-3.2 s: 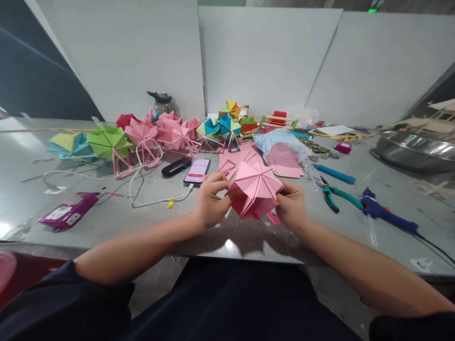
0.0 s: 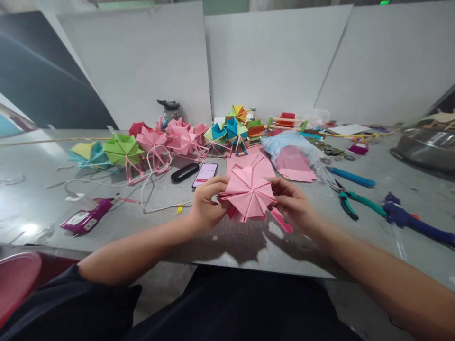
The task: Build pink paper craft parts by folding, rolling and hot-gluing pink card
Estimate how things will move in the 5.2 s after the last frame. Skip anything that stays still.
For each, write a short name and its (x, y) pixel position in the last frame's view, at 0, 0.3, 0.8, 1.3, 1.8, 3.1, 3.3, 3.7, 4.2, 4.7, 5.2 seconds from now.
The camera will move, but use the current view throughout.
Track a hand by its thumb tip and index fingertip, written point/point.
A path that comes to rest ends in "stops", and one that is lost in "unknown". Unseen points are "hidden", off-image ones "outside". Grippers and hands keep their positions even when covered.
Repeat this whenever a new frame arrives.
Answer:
pink origami wheel: (250, 193) (252, 203) (253, 208) (256, 207) (257, 210) (257, 202) (255, 204) (254, 210) stops
left hand: (236, 195)/(235, 199) (243, 203)/(244, 203) (241, 211)/(241, 212) (244, 213)/(243, 212) (244, 221)/(242, 218) (248, 202)/(242, 201) (247, 206)/(240, 207) (242, 207)/(236, 218) (242, 207)/(233, 216) (246, 208)/(239, 211) (244, 206)/(237, 211)
right hand: (267, 199)/(265, 188) (264, 199)/(265, 196) (265, 201)/(265, 202) (267, 198)/(270, 198) (268, 200)/(270, 199) (271, 203)/(272, 201) (267, 206)/(271, 204) (265, 210)/(267, 211) (264, 210)/(269, 217) (265, 207)/(272, 213) (266, 211)/(265, 211)

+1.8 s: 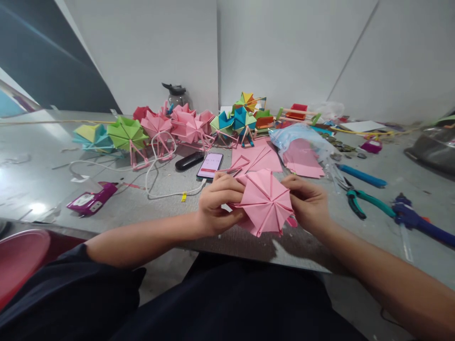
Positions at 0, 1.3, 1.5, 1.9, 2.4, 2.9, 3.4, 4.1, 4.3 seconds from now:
pink origami wheel: (265, 202) (265, 194) (263, 197) (261, 203) (261, 204) (265, 201) (263, 201) (256, 194) (261, 189)
left hand: (253, 212)/(250, 209) (257, 194)/(249, 192) (255, 198)/(247, 198) (250, 198)/(243, 209) (250, 198)/(239, 207) (254, 199)/(245, 202) (252, 198)/(243, 202) (250, 194)/(241, 193) (249, 189)/(241, 189)
right hand: (276, 193)/(279, 192) (280, 196)/(281, 194) (275, 199)/(280, 197) (273, 203)/(275, 204) (272, 203)/(277, 210) (273, 200)/(280, 206) (273, 204)/(273, 204) (266, 200)/(260, 200) (266, 197)/(264, 197)

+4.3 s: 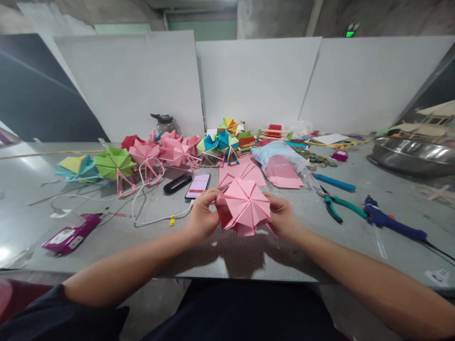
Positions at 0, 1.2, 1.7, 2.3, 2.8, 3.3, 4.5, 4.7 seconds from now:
pink origami wheel: (245, 206) (245, 199) (243, 199) (235, 183) (223, 176) stops
pink utility knife: (273, 229) (273, 229) (273, 229) (273, 229) (262, 213) (255, 225) (258, 218) (258, 217)
left hand: (234, 206)/(227, 207) (232, 198)/(228, 200) (229, 196)/(221, 204) (223, 190)/(218, 191) (214, 183)/(209, 187) stops
right hand: (251, 212)/(249, 213) (250, 201)/(247, 202) (248, 207)/(244, 203) (252, 199)/(256, 203) (267, 214)/(268, 219) (259, 222)/(264, 226) (261, 219)/(264, 221) (259, 218)/(262, 220)

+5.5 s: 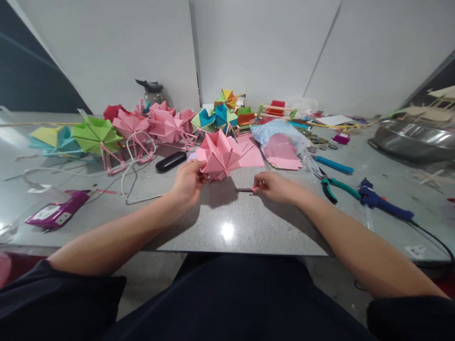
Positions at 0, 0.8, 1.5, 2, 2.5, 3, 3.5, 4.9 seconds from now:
pink utility knife: (253, 190) (275, 177) (264, 173) (258, 176) (251, 174) (265, 169) (269, 169) (286, 175)
left hand: (208, 162)/(202, 166) (208, 162)/(202, 167) (209, 162)/(203, 166) (208, 162)/(202, 166) (209, 162)/(203, 165) (207, 162)/(204, 166) (206, 161)/(203, 166) (221, 173)/(224, 171)
right hand: (254, 191)/(256, 193) (283, 174)/(278, 181) (260, 172)/(263, 175) (254, 174)/(257, 176) (249, 177)/(252, 178) (262, 161)/(266, 164) (263, 158)/(266, 168) unknown

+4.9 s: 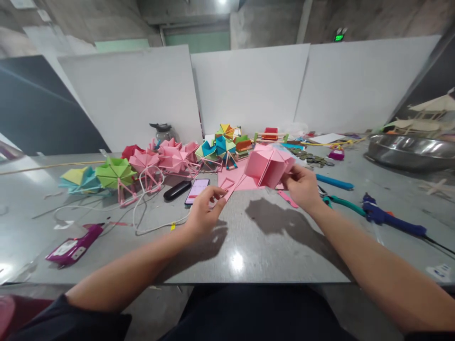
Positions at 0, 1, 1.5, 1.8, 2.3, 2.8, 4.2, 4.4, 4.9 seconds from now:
pink paper triangle frame: (226, 186) (227, 189) (201, 197) (204, 196) (203, 200) (177, 189) (224, 217) (226, 219) (230, 226)
pink paper triangle frame: hidden (231, 194) (225, 200) (223, 198) (218, 181) (210, 171) (237, 204) stops
long pink folded paper strip: hidden hidden hidden hidden hidden hidden (270, 199) (267, 213) (265, 238)
left hand: (224, 199)/(226, 197) (223, 195)/(218, 201) (210, 183)/(207, 186) (204, 180)/(200, 182) (197, 189)/(196, 187) (165, 174)/(164, 175) (221, 210)/(221, 207) (222, 211)/(222, 207) (231, 228)/(227, 220)

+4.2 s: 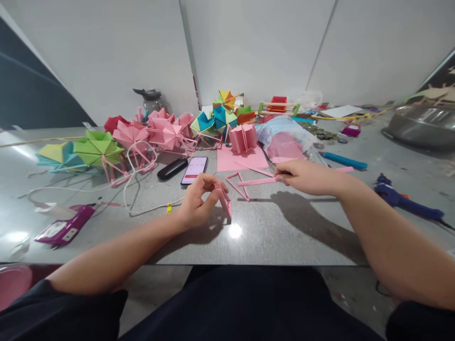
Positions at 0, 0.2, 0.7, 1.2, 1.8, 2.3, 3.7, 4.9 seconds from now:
pink paper triangle frame: (223, 200) (226, 202) (230, 209) (230, 215) (231, 215) (233, 214) stops
long pink folded paper strip: (274, 180) (270, 194) (266, 219) (264, 223) (278, 227) (287, 227) stops
long pink folded paper strip: (256, 170) (256, 170) (256, 170) (256, 170) (256, 170) (256, 170) (273, 209) (315, 208)
left hand: (220, 192)/(219, 188) (220, 193)/(220, 189) (231, 211)/(227, 203) (234, 221)/(223, 225) (232, 220)/(227, 226) (234, 220)/(228, 225) (235, 220)/(232, 225) (235, 221)/(231, 219)
right hand: (277, 178)/(281, 184) (270, 193)/(279, 197) (269, 216)/(271, 223) (269, 217)/(267, 222) (255, 227)/(248, 232) (262, 215)/(257, 216) (280, 208)/(283, 208) (245, 212)/(250, 216)

